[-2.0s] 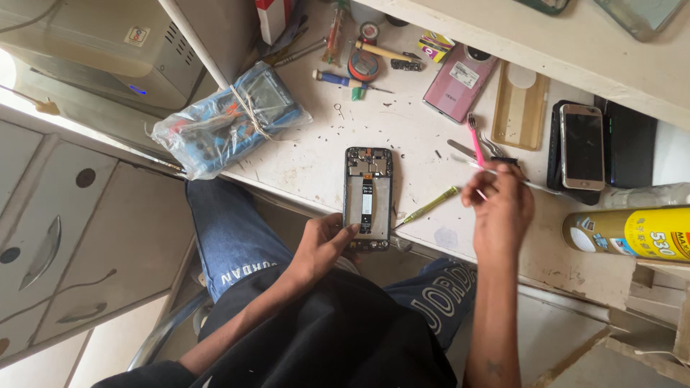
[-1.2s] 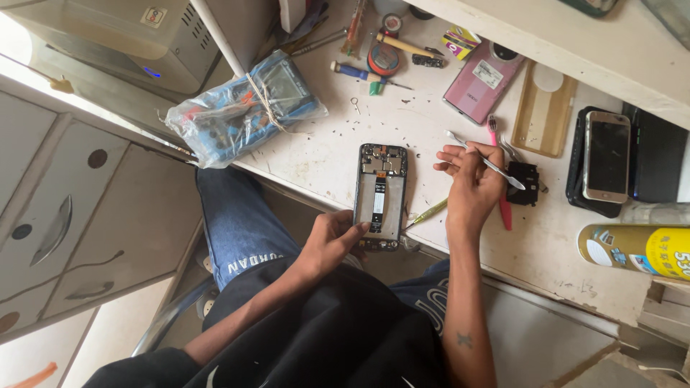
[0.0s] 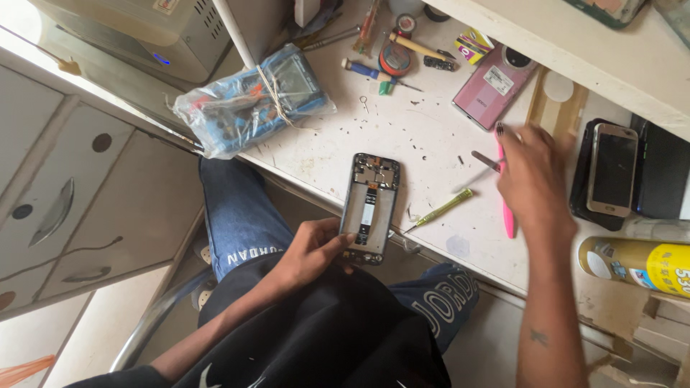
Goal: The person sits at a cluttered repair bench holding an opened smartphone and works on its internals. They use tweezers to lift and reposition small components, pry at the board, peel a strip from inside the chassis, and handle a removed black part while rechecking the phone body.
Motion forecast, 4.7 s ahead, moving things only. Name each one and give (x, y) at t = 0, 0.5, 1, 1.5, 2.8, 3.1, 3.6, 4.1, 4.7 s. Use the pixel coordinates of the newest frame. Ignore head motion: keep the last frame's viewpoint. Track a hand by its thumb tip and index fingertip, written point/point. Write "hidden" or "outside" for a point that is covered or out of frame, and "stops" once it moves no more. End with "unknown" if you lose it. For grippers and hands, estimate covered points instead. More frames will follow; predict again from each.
double-ended metal pry tool: (481, 175) hidden hidden hidden (487, 151) stops
left hand: (352, 234)/(361, 235) (340, 241)/(347, 245) (342, 241)/(349, 249) (344, 239)/(352, 244) stops
right hand: (507, 162)/(497, 135) (430, 163)/(452, 133) (431, 150)/(445, 122) (450, 120)/(452, 122) (414, 131)/(416, 129) (402, 120)/(402, 118) (414, 115)/(406, 105) (378, 150)/(394, 119) (379, 142)/(389, 109)

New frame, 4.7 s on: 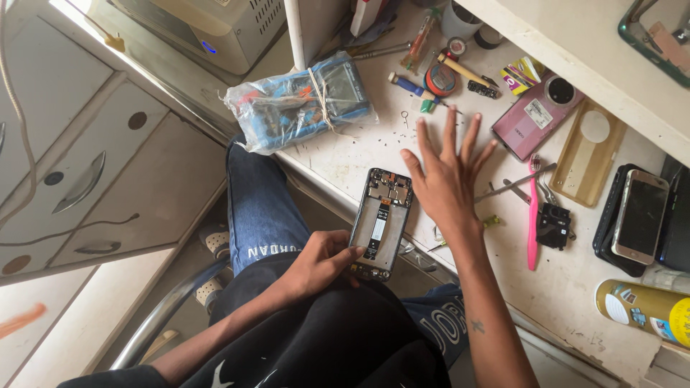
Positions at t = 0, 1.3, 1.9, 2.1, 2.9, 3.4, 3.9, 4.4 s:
right hand: (404, 155)/(418, 125) (433, 141)/(432, 135) (452, 169)/(454, 166) (457, 167)/(460, 165) (498, 155)/(496, 150) (478, 215)/(480, 198) (465, 130)/(466, 122) (464, 121)/(467, 121)

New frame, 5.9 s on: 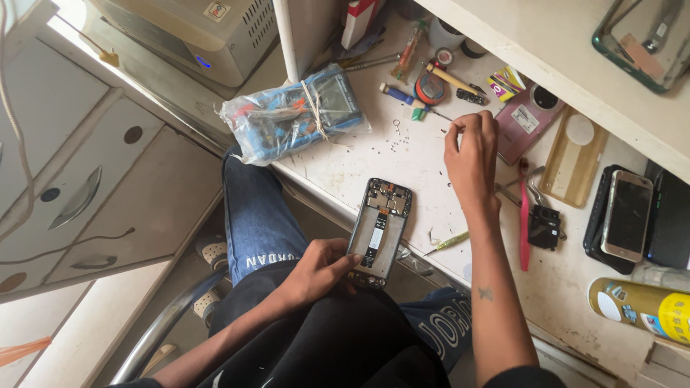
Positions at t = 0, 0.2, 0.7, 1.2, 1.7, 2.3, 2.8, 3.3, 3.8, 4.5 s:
opened smartphone chassis: (378, 233) (378, 232) (374, 231) (376, 231) (373, 232) (363, 229) stops
left hand: (359, 255)/(364, 259) (357, 255)/(363, 262) (356, 254)/(360, 260) (357, 253)/(363, 258) (352, 256)/(359, 257) (346, 252)/(350, 259) (347, 253)/(352, 257) (350, 253)/(356, 257) (350, 253)/(356, 257) (356, 247)/(358, 250)
right hand: (454, 124)/(459, 125) (410, 144)/(419, 142) (441, 134)/(448, 136) (406, 93)/(408, 95) (510, 202)/(507, 197) (450, 215)/(460, 194) (480, 211)/(494, 188) (421, 198)/(439, 165) (478, 200)/(475, 189) (384, 252)/(381, 253)

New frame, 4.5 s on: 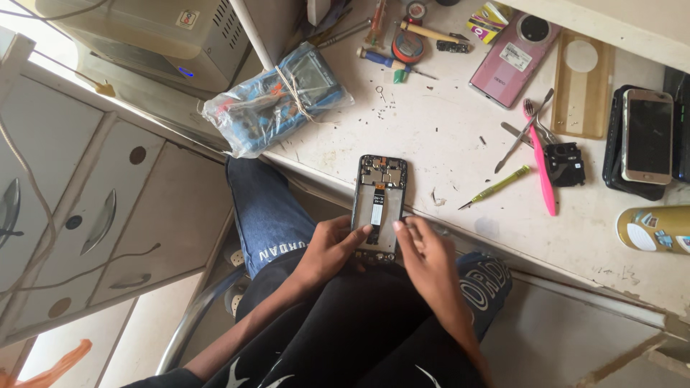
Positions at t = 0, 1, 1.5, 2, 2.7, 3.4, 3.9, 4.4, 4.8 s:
opened smartphone chassis: (378, 208) (381, 214) (394, 227) (395, 231) (395, 235) (400, 236) (405, 235) stops
left hand: (369, 227)/(374, 229) (372, 231)/(374, 234) (378, 235)/(387, 237) (380, 240)/(385, 238) (379, 245)/(379, 250) (381, 246)/(387, 245) (382, 248)/(387, 250) stops
right hand: (399, 227)/(397, 229) (389, 215)/(383, 213) (408, 214)/(409, 206) (407, 223)/(426, 186) (414, 235)/(431, 203) (447, 220)/(443, 190) (431, 238)/(450, 191) (422, 235)/(451, 192) (428, 239)/(452, 192)

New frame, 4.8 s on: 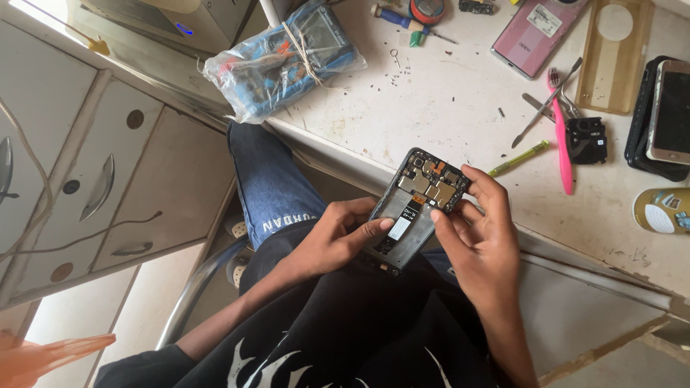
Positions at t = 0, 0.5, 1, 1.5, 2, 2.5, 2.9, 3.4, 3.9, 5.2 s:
opened smartphone chassis: (414, 211) (413, 208) (409, 210) (379, 192) (378, 180) (378, 181) (382, 179) (386, 179) (392, 174) (396, 175)
double-ended metal pry tool: (547, 102) (547, 102) (547, 102) (547, 102) (547, 102) (543, 106) (553, 98) (481, 154) (475, 156) (473, 118)
left hand: (389, 225)/(394, 226) (391, 221)/(397, 219) (391, 223)/(391, 223) (367, 194)/(372, 198) (367, 180)/(371, 190) (368, 181)/(370, 195) (370, 179)/(373, 190) (372, 171)/(368, 193) (394, 161)/(378, 177) (399, 163)/(374, 191)
right hand: (436, 215)/(464, 168) (427, 207)/(439, 194) (425, 204)/(434, 196) (512, 187)/(515, 185) (554, 128)/(560, 125) (530, 117)/(539, 124) (546, 95)/(548, 95) (477, 163)/(473, 156) (459, 162)/(459, 154) (462, 131)/(455, 133)

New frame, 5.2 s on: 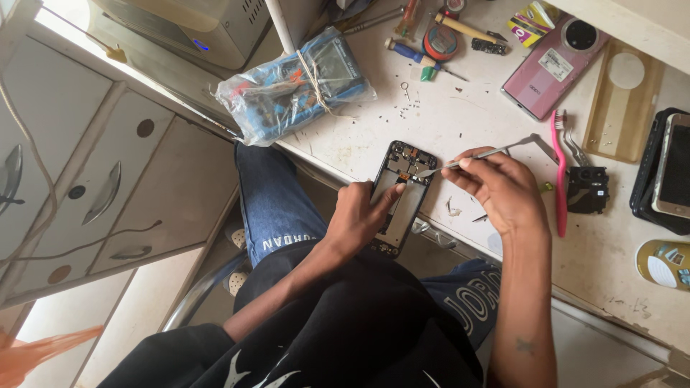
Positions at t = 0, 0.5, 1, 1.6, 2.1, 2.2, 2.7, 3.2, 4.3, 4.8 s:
double-ended metal pry tool: (479, 156) (473, 151) (428, 187) (405, 184) (434, 165) (469, 150) (522, 178) (505, 191) (474, 193) (467, 192)
right hand: (468, 161)/(461, 162) (468, 156)/(460, 157) (409, 190)/(413, 177) (404, 192)/(404, 179) (428, 173)/(430, 171) (459, 155)/(461, 157) (515, 172)/(501, 180) (496, 194)/(482, 195) (469, 186)/(477, 184) (467, 188)/(470, 185)

